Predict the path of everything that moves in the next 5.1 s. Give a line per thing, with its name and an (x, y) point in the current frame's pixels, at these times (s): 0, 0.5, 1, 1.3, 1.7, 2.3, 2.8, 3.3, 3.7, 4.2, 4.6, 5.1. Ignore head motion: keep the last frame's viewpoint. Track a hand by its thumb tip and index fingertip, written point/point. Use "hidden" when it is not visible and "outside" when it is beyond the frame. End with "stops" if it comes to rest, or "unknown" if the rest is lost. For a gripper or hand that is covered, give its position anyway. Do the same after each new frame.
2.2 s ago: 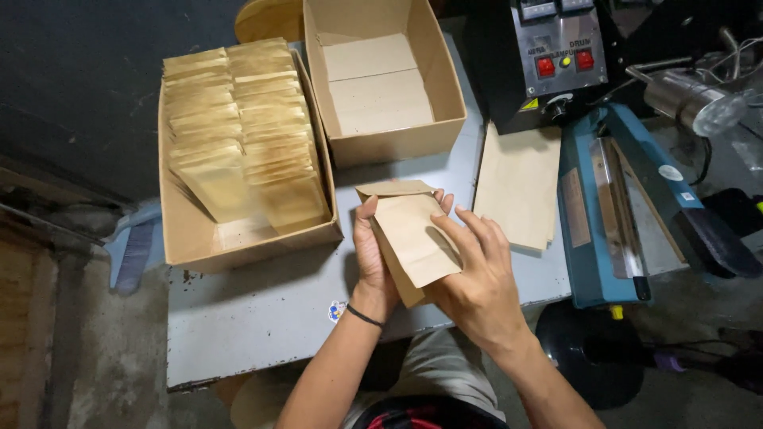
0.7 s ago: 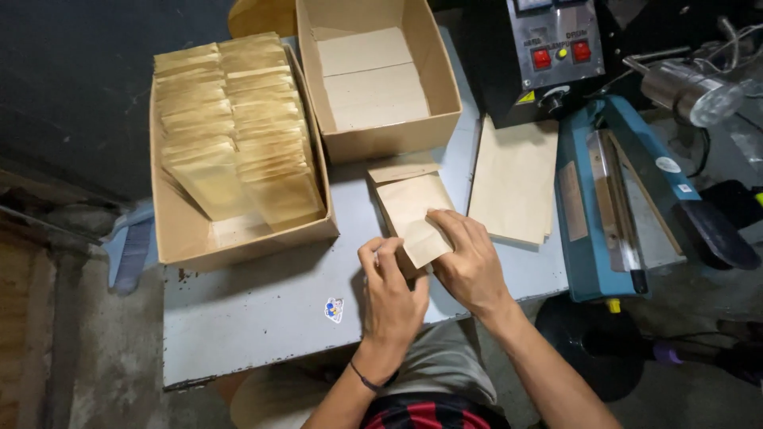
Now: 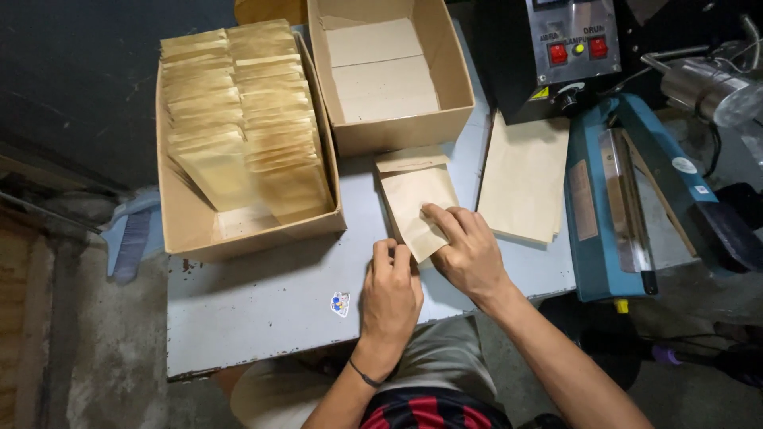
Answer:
brown paper bag: (420, 204) (422, 206) (423, 208) (422, 209) (428, 208) (435, 204) (437, 223) (434, 225) stops
left hand: (404, 273)/(408, 258) (413, 273)/(415, 230) (404, 274)/(419, 242) (391, 257)/(402, 246) (398, 251)/(410, 239) (404, 218)/(413, 224) (408, 221)/(413, 208) (380, 209)/(373, 198) (416, 214)/(414, 194) (394, 201)/(389, 198) (409, 216)/(402, 217) (397, 198)/(381, 215)
right hand: (427, 232)/(433, 238) (432, 267)/(445, 268) (466, 235)/(472, 227) (462, 237)/(465, 222) (474, 232)/(474, 223) (483, 234)/(477, 202) (490, 194)/(478, 204) (494, 186)/(480, 200) (501, 182)/(481, 194) (493, 183)/(479, 203) (501, 183)/(481, 198) (491, 191)/(482, 208)

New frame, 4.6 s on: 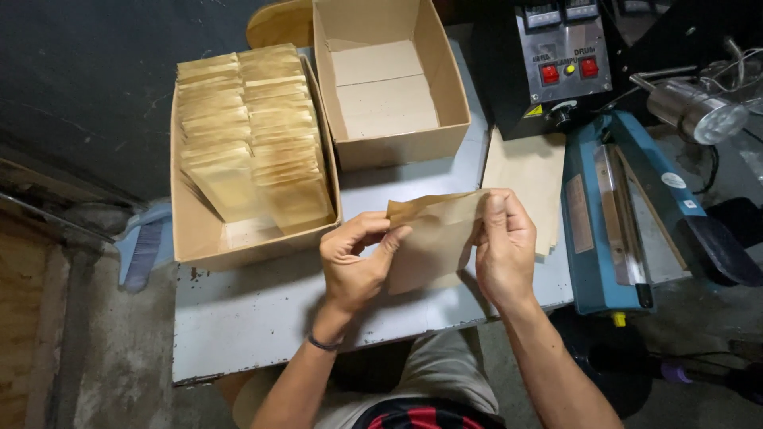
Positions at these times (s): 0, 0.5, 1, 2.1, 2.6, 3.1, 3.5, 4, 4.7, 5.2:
brown paper bag: (434, 238) (431, 241) (427, 234) (422, 249) (419, 240) (415, 239) (399, 219) (403, 208) (421, 211) (441, 231)
left hand: (407, 228)/(400, 230) (395, 211)/(379, 227) (394, 210)/(377, 209) (395, 238)/(384, 222) (386, 231)/(365, 203) (392, 199)/(397, 207) (356, 190)/(359, 223) (351, 195)/(363, 218) (361, 215)/(369, 202) (407, 228)/(398, 225)
right hand: (496, 198)/(477, 212) (486, 205)/(478, 221) (482, 199)/(473, 214) (454, 247)/(455, 208) (463, 227)/(486, 178) (452, 213)/(471, 170) (428, 274)/(430, 241) (427, 254)/(428, 231) (432, 252)/(432, 237) (468, 247)/(475, 222)

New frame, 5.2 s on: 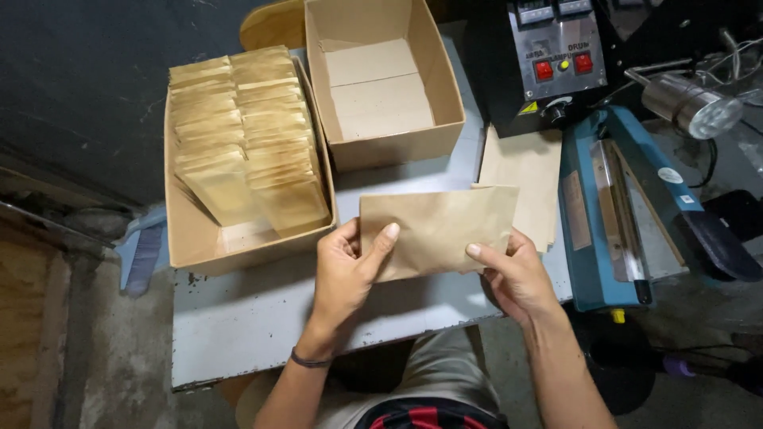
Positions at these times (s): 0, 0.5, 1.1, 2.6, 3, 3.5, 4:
brown paper bag: (436, 231) (429, 234) (424, 237) (476, 211) (477, 211) (474, 215) (462, 212)
left hand: (402, 229)/(393, 226) (376, 239)/(376, 248) (392, 233)/(391, 245) (405, 228)/(402, 243) (400, 231)/(401, 246) (392, 219)/(393, 234) (386, 230)/(392, 241)
right hand: (464, 247)/(471, 221) (460, 231)/(464, 212) (458, 238)/(462, 211) (448, 223)/(459, 203) (458, 226)/(465, 209) (449, 228)/(464, 205) (491, 186)/(499, 184)

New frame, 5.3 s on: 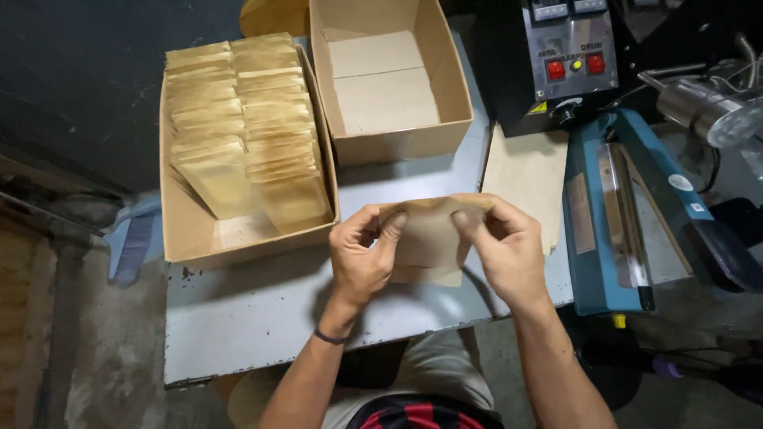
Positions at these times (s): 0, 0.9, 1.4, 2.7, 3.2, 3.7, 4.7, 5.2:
brown paper bag: (428, 235) (436, 246) (429, 220) (416, 232) (402, 209) (417, 229) (446, 227) (449, 231)
left hand: (404, 216)/(406, 209) (426, 257)/(433, 224) (396, 206)/(408, 208) (389, 225)/(400, 215) (374, 208)/(392, 192) (432, 291)/(370, 207) (407, 224)/(407, 243) (406, 230)/(407, 250)
right hand: (456, 209)/(454, 201) (467, 238)/(461, 224) (453, 242)/(459, 205) (480, 221)/(495, 193) (406, 271)/(414, 214) (419, 257)/(416, 223) (492, 225)/(492, 249) (496, 233)/(507, 241)

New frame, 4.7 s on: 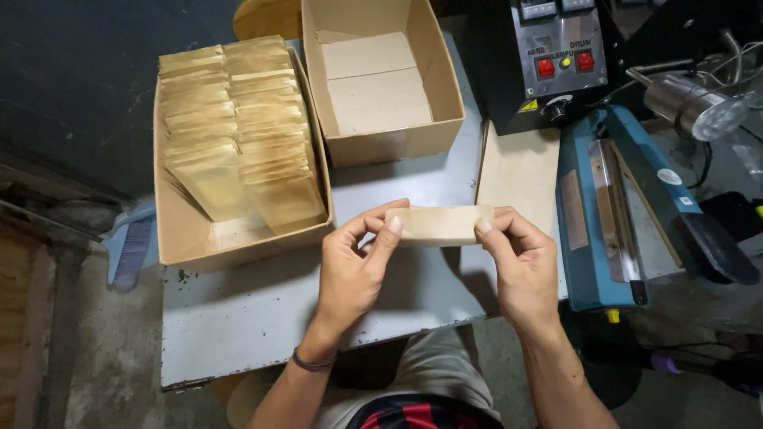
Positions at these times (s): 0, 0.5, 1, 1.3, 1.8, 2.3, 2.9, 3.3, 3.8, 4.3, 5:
brown paper bag: (438, 225) (441, 230) (436, 231) (440, 228) (441, 234) (429, 238) (420, 238) (424, 231) (423, 247) (426, 251) (441, 279)
left hand: (399, 223)/(400, 242) (398, 229)/(400, 249) (399, 233)/(398, 250) (408, 233)/(413, 219) (414, 225)/(422, 221) (388, 211)/(385, 214) (393, 212)/(405, 223) (367, 220)/(384, 227) (357, 221)/(370, 246) (362, 224)/(375, 256) (413, 261)/(398, 276)
right hand: (484, 222)/(484, 247) (488, 231)/(498, 239) (465, 251)/(465, 223) (473, 241)/(470, 225) (469, 220)/(471, 212) (458, 191)/(456, 191) (433, 191)/(430, 163) (477, 207)/(458, 210) (490, 205)/(465, 226) (483, 201)/(462, 230) (499, 230)/(479, 233)

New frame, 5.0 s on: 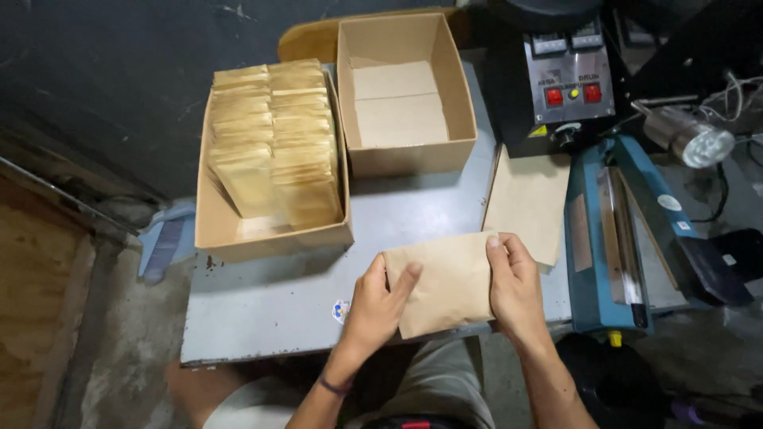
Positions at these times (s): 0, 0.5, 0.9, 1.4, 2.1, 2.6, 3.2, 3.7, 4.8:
brown paper bag: (442, 284) (419, 177) (403, 78) (398, 51) (387, 53) stops
left hand: (416, 263)/(402, 277) (387, 183)/(380, 177) (381, 86)/(366, 90) (376, 58)/(344, 40) (386, 73)/(365, 59) (385, 79)/(379, 48) (374, 77)/(382, 48) (381, 72)/(383, 45) (386, 95)/(382, 84)
right hand: (500, 243)/(481, 244) (468, 145)/(478, 161) (415, 75)/(438, 56) (414, 49)/(433, 39) (404, 75)/(408, 52) (411, 78)/(415, 63) (409, 80)/(418, 57) (406, 96)/(403, 56) (413, 85)/(406, 77)

